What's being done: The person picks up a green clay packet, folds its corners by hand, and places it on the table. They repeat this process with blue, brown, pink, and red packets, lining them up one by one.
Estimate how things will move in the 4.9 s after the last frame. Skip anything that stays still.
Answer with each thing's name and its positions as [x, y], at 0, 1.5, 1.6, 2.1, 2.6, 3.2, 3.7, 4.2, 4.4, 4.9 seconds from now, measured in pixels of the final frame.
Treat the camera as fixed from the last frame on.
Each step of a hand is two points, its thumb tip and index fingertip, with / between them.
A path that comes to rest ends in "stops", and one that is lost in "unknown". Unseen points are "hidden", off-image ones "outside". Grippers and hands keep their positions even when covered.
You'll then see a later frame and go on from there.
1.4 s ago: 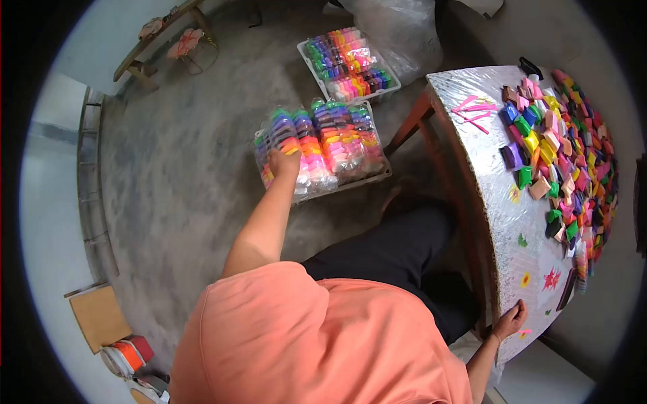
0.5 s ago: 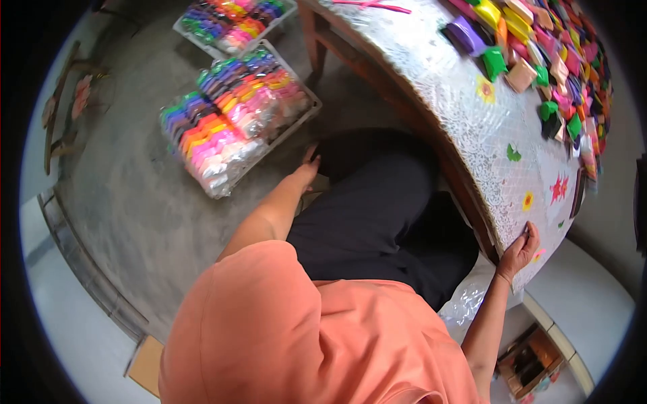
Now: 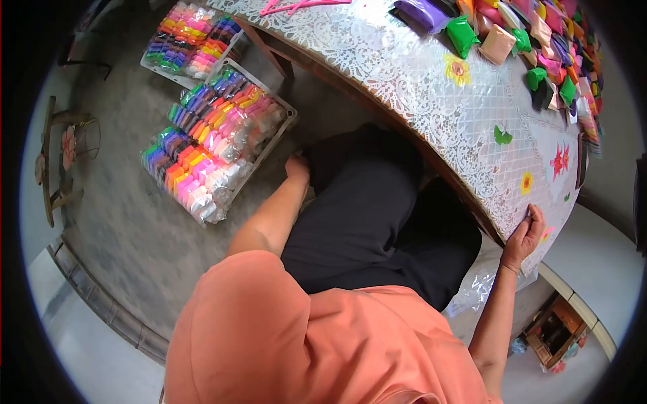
left hand: [302, 156]/[300, 155] [326, 191]/[317, 168] [324, 184]/[318, 163] [317, 159]/[320, 150] [313, 156]/[318, 148] [319, 177]/[316, 161] [318, 174]/[322, 157] [306, 167]/[307, 165] [310, 178]/[309, 176] [366, 201]/[367, 170]
right hand: [530, 218]/[531, 206] [530, 216]/[532, 205] [530, 217]/[531, 205] [530, 220]/[532, 208] [531, 222]/[533, 211] [529, 218]/[531, 206] [528, 220]/[531, 206] [531, 224]/[536, 214] [530, 224]/[536, 215] [530, 228]/[536, 221]

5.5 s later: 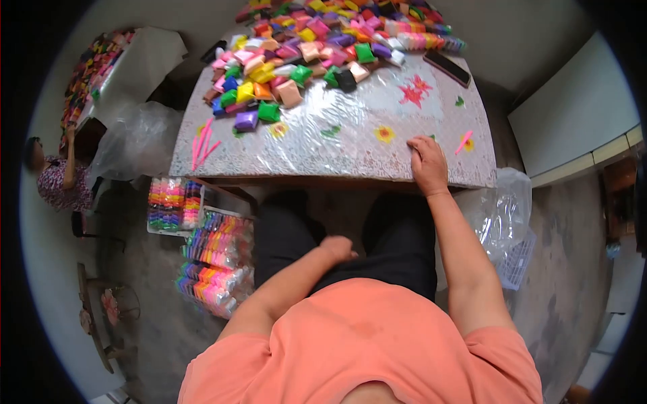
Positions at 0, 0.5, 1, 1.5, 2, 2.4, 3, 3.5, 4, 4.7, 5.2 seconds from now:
black clay packet: [346, 80] [346, 80] [346, 80] [346, 80] [346, 80] [346, 80] [346, 80] [346, 80] [346, 80] [346, 80] [323, 98]
left hand: [350, 254]/[345, 253] [353, 292]/[352, 299] [357, 277]/[356, 285] [348, 274]/[344, 272] [335, 264]/[340, 258] [340, 256]/[345, 252] [286, 174]/[289, 167] [263, 129]/[238, 114] stops
right hand: [416, 150]/[412, 142] [412, 152]/[408, 145] [413, 150]/[409, 143] [414, 154]/[412, 150] [413, 154]/[412, 152] [415, 152]/[414, 150] [415, 154]/[414, 151] [415, 151]/[413, 148] [418, 151]/[416, 147] [344, 90]/[352, 68] [329, 102]/[330, 84]

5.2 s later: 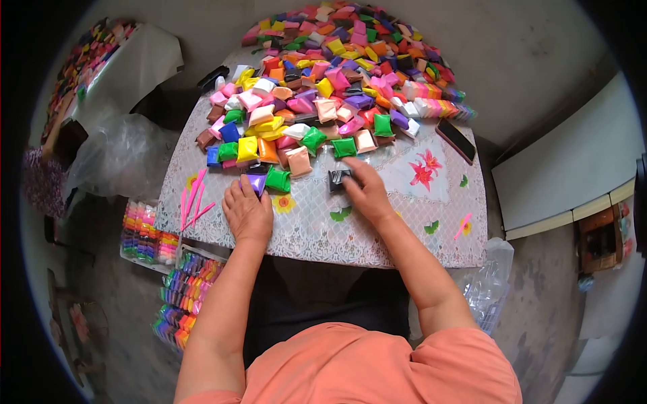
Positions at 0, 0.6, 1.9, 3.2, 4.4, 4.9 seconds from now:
green clay packet: [345, 147] [322, 172] [366, 312] [364, 323] [355, 330] [355, 339]
black clay packet: [340, 180] [297, 211] stops
left hand: [264, 195]/[243, 176] [262, 195]/[240, 176] [362, 321]/[370, 309] [369, 343]/[372, 316] [353, 339]/[358, 322] [357, 344]/[363, 330]
right hand: [345, 183]/[348, 162] [311, 177]/[321, 155] [388, 335]/[385, 315] [370, 342]/[370, 329] [368, 349]/[371, 350] [365, 351]/[367, 342]

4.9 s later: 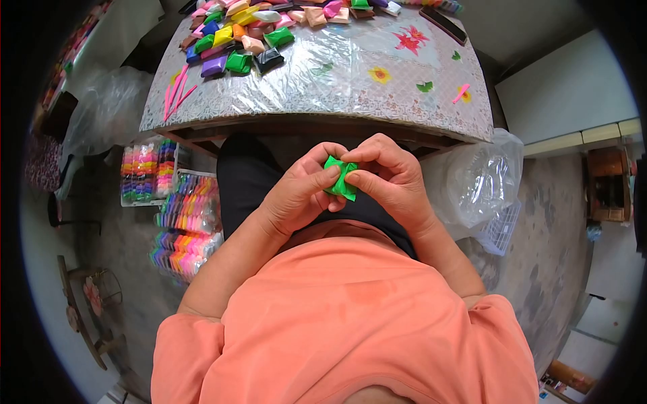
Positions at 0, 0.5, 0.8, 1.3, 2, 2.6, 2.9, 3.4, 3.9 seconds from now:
green clay packet: [341, 178] [345, 177] [346, 176] [342, 157] [359, 165] [353, 148] [353, 149] [368, 153] [374, 133]
left hand: [337, 163]/[346, 154] [338, 167]/[347, 159] [342, 173]/[345, 156] [347, 169]/[340, 147] [343, 178]/[340, 170] [338, 160]/[339, 150] [338, 159]/[340, 151] [347, 153]/[355, 142] [356, 133]/[356, 130]
right hand: [350, 178]/[350, 162] [379, 152]/[366, 148] [357, 167]/[352, 159] [362, 160]/[353, 144] [375, 160]/[364, 149] [382, 160]/[387, 153] [382, 159]/[387, 157] [398, 151]/[391, 130] [409, 131]/[402, 117]

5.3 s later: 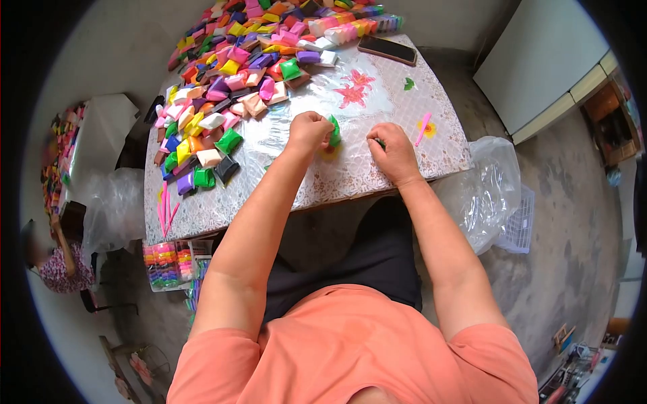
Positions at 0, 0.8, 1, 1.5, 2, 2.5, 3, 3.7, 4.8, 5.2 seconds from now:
blue clay packet: [167, 173] [167, 173] [167, 173] [167, 173] [167, 173] [167, 173] [167, 167] [164, 213] [273, 306] [285, 313]
left hand: [333, 126]/[329, 127] [320, 196]/[321, 190] [309, 210]/[312, 204] [246, 197]/[245, 193] [246, 198]/[244, 191] [216, 191]/[209, 180] [175, 178]/[164, 163] [156, 220]/[155, 214] [271, 311]/[269, 286] [275, 303]/[282, 294]
right hand: [374, 143]/[374, 139] [370, 143]/[369, 141] [369, 143]/[366, 138] [371, 146]/[367, 136] [372, 146]/[368, 133] [371, 144]/[367, 132] [369, 145]/[367, 134] [374, 145]/[371, 135] [279, 284]/[278, 286] [278, 287]/[278, 287]

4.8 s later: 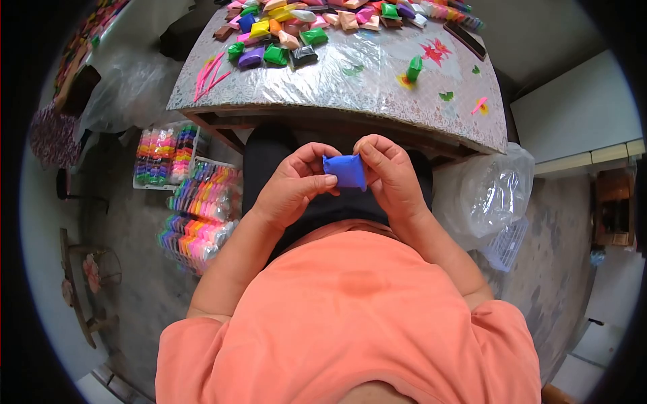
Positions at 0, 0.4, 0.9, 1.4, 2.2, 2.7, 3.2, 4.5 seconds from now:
blue clay packet: [345, 171] [350, 186] [353, 182] [361, 198] [356, 195] [360, 191] [357, 186] [355, 184]
left hand: [335, 179]/[338, 154] [343, 172]/[348, 169] [346, 175]/[349, 163] [344, 179]/[344, 183] [339, 177]/[341, 180] [342, 178]/[339, 183] [337, 173]/[339, 175] [336, 170]/[338, 171]
right hand: [367, 145]/[359, 150] [359, 151]/[351, 157] [364, 163]/[359, 164] [375, 161]/[358, 169] [376, 199]/[371, 182] [381, 189]/[379, 173] [381, 188]/[379, 173] [381, 178]/[375, 163]

